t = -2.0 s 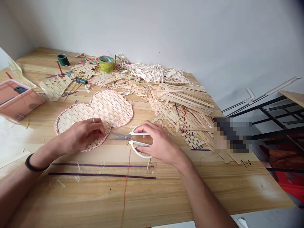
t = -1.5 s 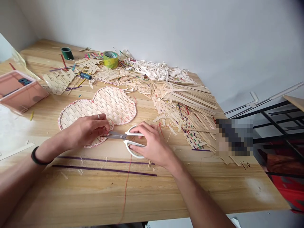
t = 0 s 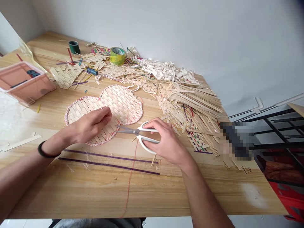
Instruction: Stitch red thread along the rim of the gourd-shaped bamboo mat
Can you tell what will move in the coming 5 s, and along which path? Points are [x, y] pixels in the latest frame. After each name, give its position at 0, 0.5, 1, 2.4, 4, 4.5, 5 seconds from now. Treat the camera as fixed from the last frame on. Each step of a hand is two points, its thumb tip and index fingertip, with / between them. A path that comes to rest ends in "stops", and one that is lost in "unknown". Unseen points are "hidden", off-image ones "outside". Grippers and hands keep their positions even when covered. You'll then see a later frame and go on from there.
white-handled scissors: [141, 134] [147, 126] [147, 126] [151, 122] [163, 110] [166, 117] [166, 117]
left hand: [111, 118]/[105, 123] [113, 117]/[103, 124] [113, 126]/[115, 130] [107, 109]/[96, 119] [72, 132]/[74, 124] unknown
right hand: [142, 139]/[143, 132] [149, 131]/[151, 124] [148, 130]/[150, 124] [151, 126]/[154, 121] [166, 115]/[165, 113] [149, 123]/[145, 122] [133, 136]/[132, 140]

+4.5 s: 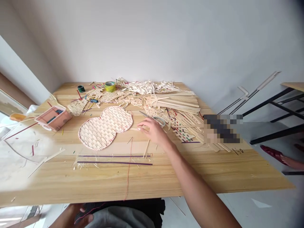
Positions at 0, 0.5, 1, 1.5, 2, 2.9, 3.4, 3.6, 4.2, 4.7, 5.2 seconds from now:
gourd-shaped woven bamboo mat: [106, 127] [106, 127] [106, 127] [105, 131] [103, 135] [110, 114] [112, 117] stops
needle with red thread: [129, 168] [129, 168] [128, 161] [128, 160] [129, 160] [109, 152] [111, 146] [114, 145] [117, 145] stops
right hand: [140, 128]/[136, 127] [130, 140]/[129, 143] [135, 138]/[130, 141] [131, 142]/[129, 143] [133, 142]/[127, 141] [112, 129]/[115, 128] [116, 129]/[114, 129] stops

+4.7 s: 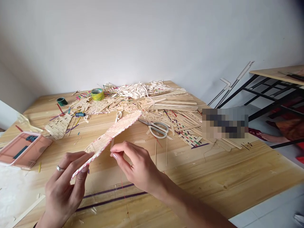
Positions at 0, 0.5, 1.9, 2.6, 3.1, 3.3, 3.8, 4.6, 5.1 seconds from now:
gourd-shaped woven bamboo mat: [107, 138] [108, 139] [116, 137] [115, 138] [110, 141] [110, 141] [109, 141] [85, 129] [94, 134]
needle with red thread: [124, 193] [124, 194] [125, 202] [130, 203] [131, 205] [131, 204] [127, 203] [125, 197] [125, 194]
left hand: [83, 164]/[93, 156] [83, 164]/[92, 155] [85, 169]/[94, 154] [84, 167]/[93, 155] [90, 169]/[84, 154] [89, 169]/[85, 155] [88, 167]/[86, 153] [73, 146]/[74, 142] [72, 142]/[78, 136]
right hand: [115, 154]/[111, 156] [114, 155]/[110, 159] [110, 162]/[105, 166] [111, 164]/[107, 167] [113, 161]/[109, 164] [114, 160]/[109, 164] [115, 158]/[110, 162] [122, 147]/[120, 149] [118, 147]/[119, 151]

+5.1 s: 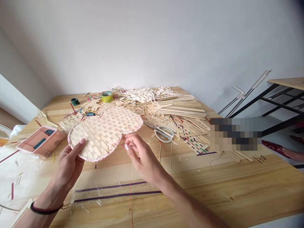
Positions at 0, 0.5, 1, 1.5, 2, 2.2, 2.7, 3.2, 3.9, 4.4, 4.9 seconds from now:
gourd-shaped woven bamboo mat: [105, 132] [114, 135] [116, 134] [116, 132] [117, 133] [117, 132] [117, 132] [118, 133] [118, 134] [118, 135] [116, 136]
needle with red thread: [130, 188] [129, 188] [129, 187] [130, 191] [129, 196] stops
left hand: [85, 137]/[89, 133] [96, 142]/[98, 142] [72, 137]/[71, 154] [97, 153]/[103, 147] [100, 157]/[109, 149] [100, 157]/[109, 150] [99, 157]/[110, 148] [101, 157]/[110, 149] [106, 161]/[110, 154] [104, 160]/[107, 158] [104, 159]/[108, 158]
right hand: [126, 145]/[126, 149] [126, 147]/[126, 149] [127, 145]/[126, 148] [125, 148]/[124, 151] [116, 163]/[117, 167] [116, 163]/[117, 166] [115, 164]/[116, 167] [116, 164]/[116, 167] [116, 165]/[115, 168] [115, 164]/[114, 166] [118, 159]/[115, 162]

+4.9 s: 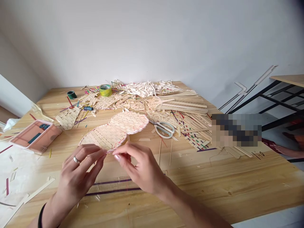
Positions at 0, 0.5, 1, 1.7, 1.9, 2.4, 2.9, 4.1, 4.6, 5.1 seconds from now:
needle with red thread: [126, 194] [128, 198] [129, 198] [131, 197] [131, 198] [131, 199] [129, 202] [113, 199] [116, 195] [115, 194]
left hand: [102, 155]/[106, 154] [108, 163]/[114, 162] [109, 164]/[115, 162] [109, 166]/[115, 167] [110, 168]/[116, 168] [111, 168]/[117, 169] [108, 163]/[114, 163] [93, 152]/[97, 152] [109, 165]/[114, 165] [109, 170]/[117, 167]
right hand: [118, 156]/[114, 159] [124, 152]/[120, 160] [124, 154]/[121, 162] [124, 159]/[122, 164] [121, 158]/[122, 163] [116, 160]/[119, 166] [117, 157]/[117, 160] stops

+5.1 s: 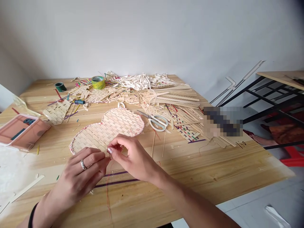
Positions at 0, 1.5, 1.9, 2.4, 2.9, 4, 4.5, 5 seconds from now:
left hand: [101, 164]/[110, 161] [102, 158]/[106, 157] [96, 151]/[99, 150] [102, 161]/[110, 160] [103, 162]/[108, 162] [105, 163]/[110, 163] [106, 164]/[107, 169] [102, 156]/[105, 157]
right hand: [108, 150]/[110, 155] [108, 151]/[109, 156] [110, 150]/[106, 151] [110, 147]/[109, 152] [111, 147]/[110, 151] [110, 148]/[110, 145] [110, 151]/[112, 148] [113, 143]/[112, 150]

